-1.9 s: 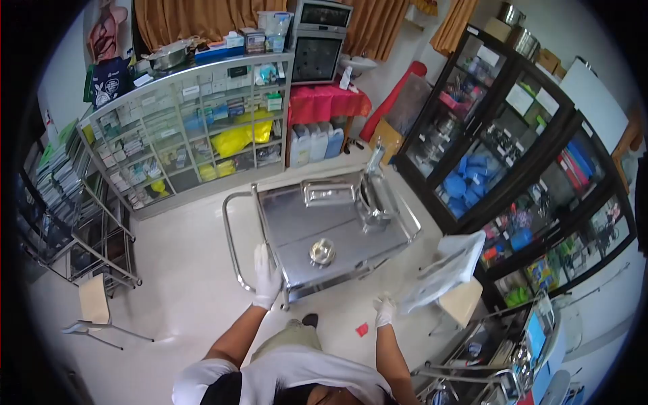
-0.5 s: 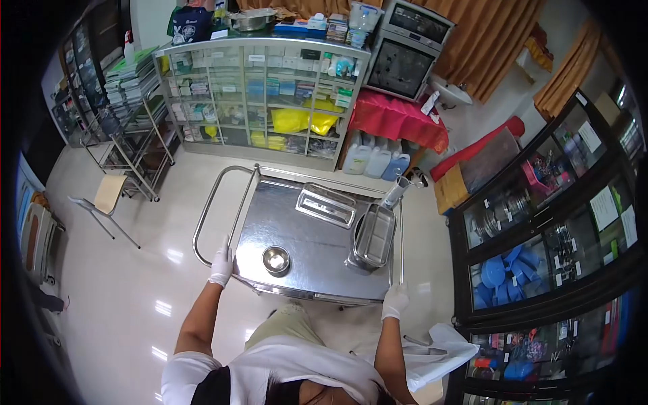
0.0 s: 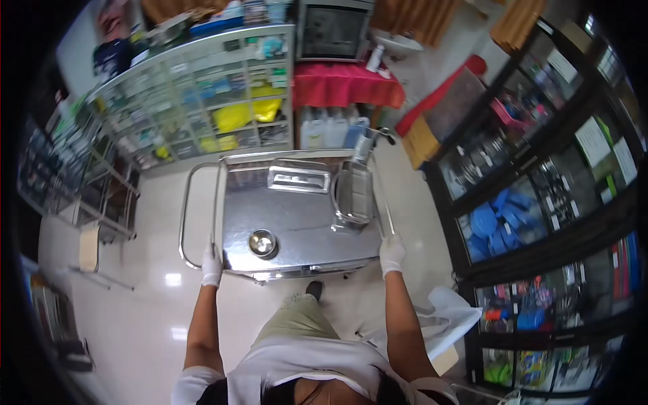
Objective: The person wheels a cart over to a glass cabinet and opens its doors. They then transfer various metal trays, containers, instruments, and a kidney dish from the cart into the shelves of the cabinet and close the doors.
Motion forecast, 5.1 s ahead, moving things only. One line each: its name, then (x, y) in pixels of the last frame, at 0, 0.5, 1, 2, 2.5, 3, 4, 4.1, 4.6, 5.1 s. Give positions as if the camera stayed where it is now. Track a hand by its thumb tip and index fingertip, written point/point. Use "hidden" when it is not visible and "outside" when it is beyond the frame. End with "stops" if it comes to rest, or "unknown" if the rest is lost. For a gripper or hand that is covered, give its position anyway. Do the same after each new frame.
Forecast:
stainless steel cart: (298, 218) (325, 187) (337, 167) (349, 156) stops
dark-framed glass cabinet door: (542, 197) (542, 197) (542, 197) (542, 197) (557, 198) (558, 190) (585, 261) (586, 262) (586, 271) (576, 267)
left hand: (217, 249)/(211, 239) (245, 211)/(240, 199) (262, 191)/(259, 183) (471, 161)/(477, 153) (483, 175)/(490, 163) (464, 169)/(465, 157) (468, 180)/(475, 176) (467, 180)/(474, 175) (462, 187)/(468, 180) (445, 198)/(453, 187)
right hand: (388, 239)/(394, 230) (405, 209)/(413, 199) (416, 187)/(423, 176) (481, 195)/(480, 197) (531, 169)/(529, 166) (532, 163)/(528, 160) (538, 265)/(536, 259) (541, 271)/(540, 266) (537, 293)/(539, 289) (534, 227)/(540, 223)

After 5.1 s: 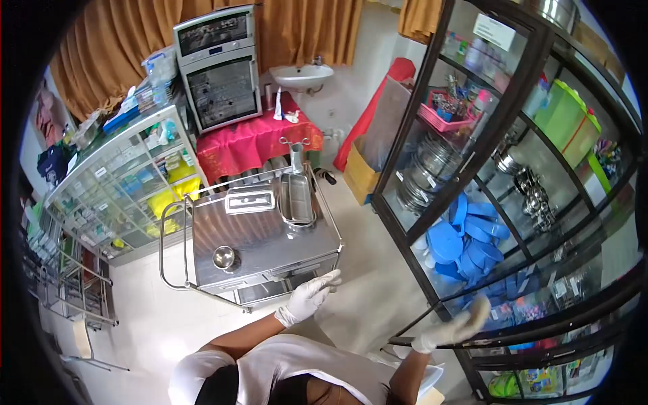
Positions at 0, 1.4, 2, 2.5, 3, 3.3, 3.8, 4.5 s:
steel jar with forceps: (297, 157) (299, 157) (295, 163) (299, 158) (300, 152) (315, 147) (437, 175) (507, 177)
left hand: (329, 292)/(338, 276) (275, 224)/(264, 213) (292, 228)/(272, 217) (289, 232)/(270, 221) (272, 224)/(260, 210) (279, 213)/(274, 195) (367, 206)/(372, 188) (409, 196)/(416, 182)
right hand: (468, 311)/(480, 301) (291, 160)/(296, 151) (288, 167)/(292, 157) (293, 160)/(297, 148) (294, 152)/(301, 139) (311, 146)/(319, 133) (430, 171)/(435, 164) (511, 166)/(517, 171)

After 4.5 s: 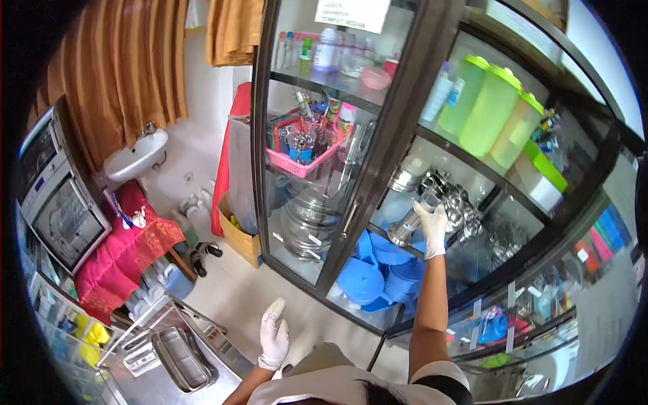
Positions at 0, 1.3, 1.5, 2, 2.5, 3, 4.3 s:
steel jar with forceps: (413, 220) (357, 171) (347, 171) (349, 168) (345, 158) hidden hidden
left hand: (284, 326)/(284, 306) (304, 266)/(301, 250) (301, 264)/(299, 250) (299, 263)/(298, 249) (296, 265)/(294, 251) (286, 292)/(279, 274) outside
right hand: (416, 206)/(425, 206) (353, 150)/(357, 150) (347, 166)/(350, 157) (340, 182)/(339, 170) (337, 178)/(336, 167) (393, 186)/(387, 182) (183, 362)/(197, 368)

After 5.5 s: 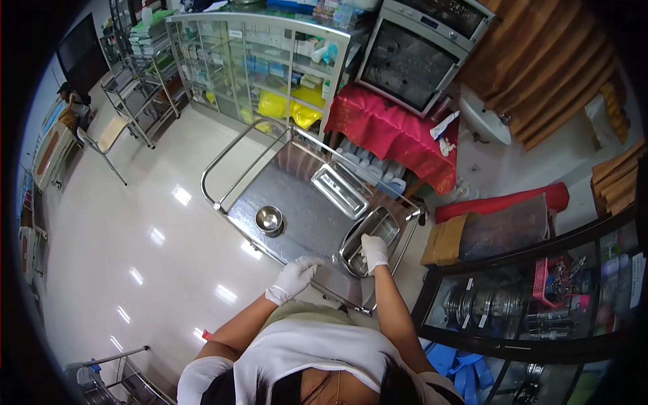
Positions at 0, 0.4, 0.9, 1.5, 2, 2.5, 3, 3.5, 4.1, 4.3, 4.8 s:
small steel bowl: (268, 220) (268, 220) (268, 220) (268, 220) (268, 220) (268, 220) (266, 217) (264, 224) (257, 351) (246, 366) (271, 368)
small narrow steel tray: (372, 240) (378, 240) (372, 232) (311, 224) (315, 225) stops
left hand: (316, 268)/(321, 264) (317, 266)/(323, 261) (307, 268)/(314, 262) (258, 253)/(257, 239) (246, 243)/(246, 230) (243, 237)/(241, 222) (242, 241)/(244, 223) (235, 201)/(246, 187) (259, 330)/(271, 332) (253, 344)/(256, 348) (277, 358)/(278, 363)
right hand: (365, 236)/(363, 248) (374, 240)/(368, 250) (366, 234)/(365, 248) (302, 234)/(308, 239) (303, 234)/(310, 239) (278, 224)/(291, 203) (257, 231)/(265, 199) (254, 226)/(278, 210) (242, 341)/(278, 355) (228, 358)/(263, 371) (252, 362)/(291, 367)

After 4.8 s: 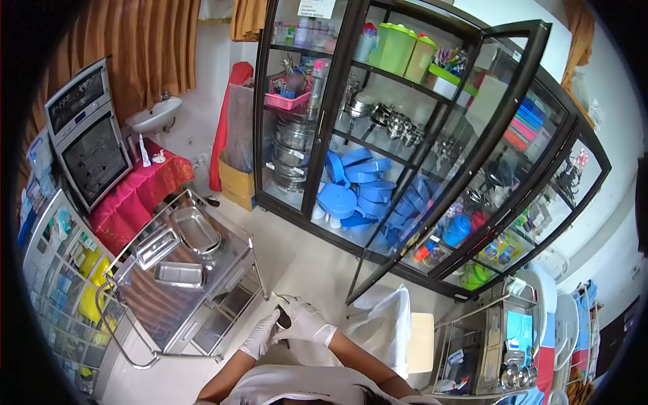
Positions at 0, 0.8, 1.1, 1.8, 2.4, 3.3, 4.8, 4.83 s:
small steel bowl: (285, 317) (317, 169) (388, 127) (396, 125) hidden hidden hidden hidden
large rectangular steel tray: (195, 229) (195, 229) (195, 229) (195, 229) (195, 229) (195, 229) (205, 221) (208, 220)
left hand: (277, 312)/(287, 315) (280, 203)/(290, 211) (302, 173)/(311, 181) (318, 159)/(327, 167) (288, 170)/(296, 176) (194, 267)/(209, 262) (203, 266)/(214, 263) (202, 263)/(214, 259)
right hand: (278, 332)/(275, 295) (311, 176)/(319, 156) (380, 129)/(393, 123) (392, 126)/(402, 121) (346, 110)/(348, 103) (213, 240)/(224, 245) (221, 229)/(224, 235) (225, 229)/(227, 236)

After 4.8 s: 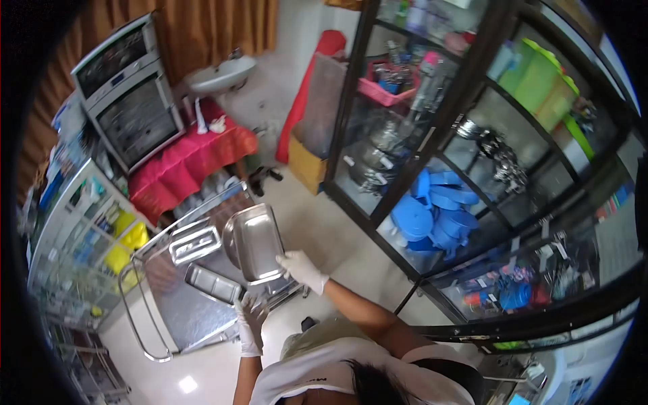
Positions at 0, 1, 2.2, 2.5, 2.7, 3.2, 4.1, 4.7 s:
large rectangular steel tray: (258, 243) (355, 343) (351, 310) (346, 277) (352, 256) (385, 221) (424, 293) (419, 359)
dark-framed glass cabinet door: (547, 268) (547, 268) (510, 179) (513, 154) (512, 148) (515, 149) (511, 190) (511, 190)
left hand: (241, 301)/(256, 296) (334, 363)/(339, 355) (330, 325)/(335, 321) (327, 294)/(330, 288) (336, 272)/(339, 270) (372, 233)/(372, 233) (406, 286)/(408, 290) (401, 352)/(403, 352)
right hand: (277, 259)/(279, 267) (503, 371)/(502, 360) (440, 248)/(441, 244) (429, 198)/(433, 198) (431, 175)/(437, 178) (438, 151)/(442, 151) (444, 351)/(454, 353) outside

